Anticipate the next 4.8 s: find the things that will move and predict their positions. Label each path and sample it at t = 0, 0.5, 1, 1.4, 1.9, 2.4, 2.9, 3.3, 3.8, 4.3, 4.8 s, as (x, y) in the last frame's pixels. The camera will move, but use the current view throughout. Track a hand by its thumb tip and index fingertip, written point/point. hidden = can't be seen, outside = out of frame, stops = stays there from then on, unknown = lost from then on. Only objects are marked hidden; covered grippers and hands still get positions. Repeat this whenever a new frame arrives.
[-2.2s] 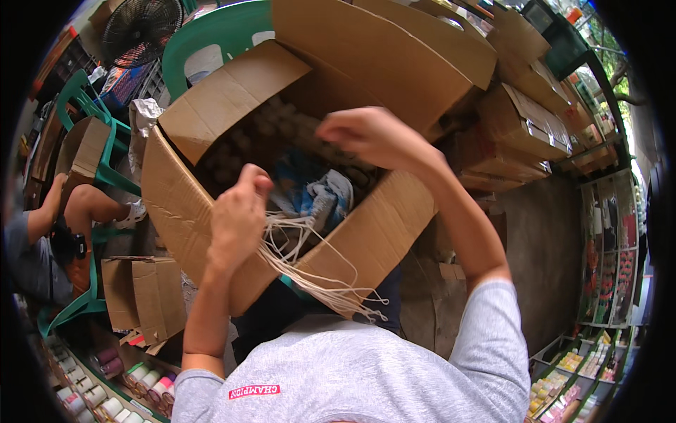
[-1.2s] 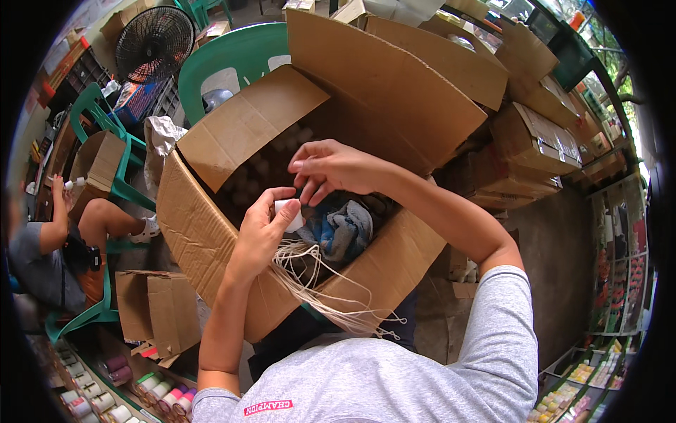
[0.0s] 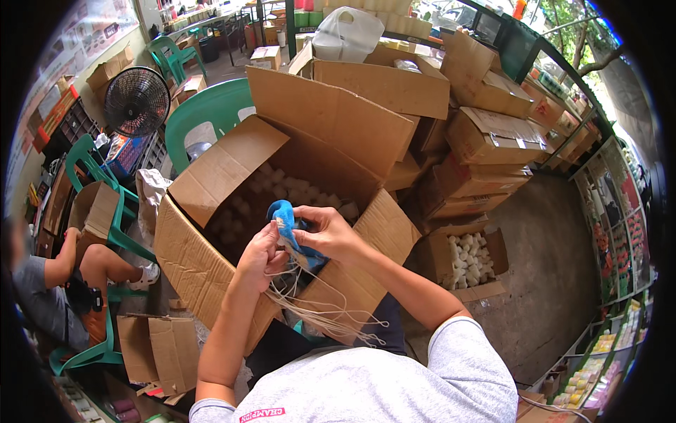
blue patterned cloth: (295, 235) (301, 225) (300, 233) (313, 243) (285, 228) (285, 228) (285, 228) (285, 228) (308, 219) (297, 238) (321, 237)
small white candle: (278, 229) (285, 233) (280, 229) (288, 231) (277, 207) hidden hidden hidden hidden hidden hidden
small white candle: hidden hidden hidden hidden hidden hidden hidden (284, 205) (269, 224) (287, 219) (300, 233)
left hand: (274, 220)/(287, 225) (275, 222)/(290, 219) (259, 218)/(286, 223) (266, 219)/(289, 229) (333, 271)/(323, 269) (330, 271)/(323, 270) (328, 280)/(324, 278) (271, 220)/(260, 214) (248, 216)/(273, 223) (277, 221)/(294, 228) (275, 233)/(301, 230)
right hand: (288, 232)/(284, 223) (298, 208)/(298, 213) (292, 222)/(284, 211) (306, 216)/(300, 206) (274, 201)/(280, 195) (252, 199)/(249, 182) (248, 205)/(248, 190) (276, 202)/(278, 193) (331, 202)/(320, 201) (296, 232)/(293, 219) (315, 214)/(306, 214)

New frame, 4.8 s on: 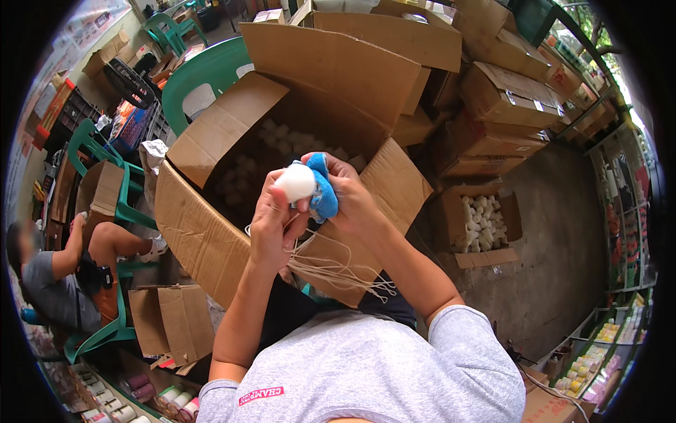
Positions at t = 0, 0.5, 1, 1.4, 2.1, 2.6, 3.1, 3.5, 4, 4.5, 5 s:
blue patterned cloth: (321, 188) (320, 193) (313, 170) (312, 171) (321, 183) (335, 171) hidden hidden hidden hidden hidden
small white candle: (296, 183) (297, 194) (258, 158) (270, 165) (293, 176) (228, 157) (239, 152) (263, 164) (268, 168) stops
left hand: (267, 184)/(298, 181) (270, 183)/(305, 187) (268, 165)/(248, 160) (297, 191)/(286, 169) (299, 183)/(289, 164) (206, 160)/(244, 151) (215, 147)/(257, 146) (236, 159)/(275, 164) (241, 165)/(275, 165) (247, 169)/(274, 168) (251, 174)/(274, 166)
right hand: (314, 164)/(304, 164) (322, 178)/(309, 175) (332, 136)/(301, 143) (316, 141)/(302, 147) (306, 168)/(299, 166) (259, 201)/(264, 175) (309, 189)/(310, 185) (307, 163)/(312, 161) (306, 159)/(309, 157) (299, 176)/(299, 170) (297, 177)/(299, 167)

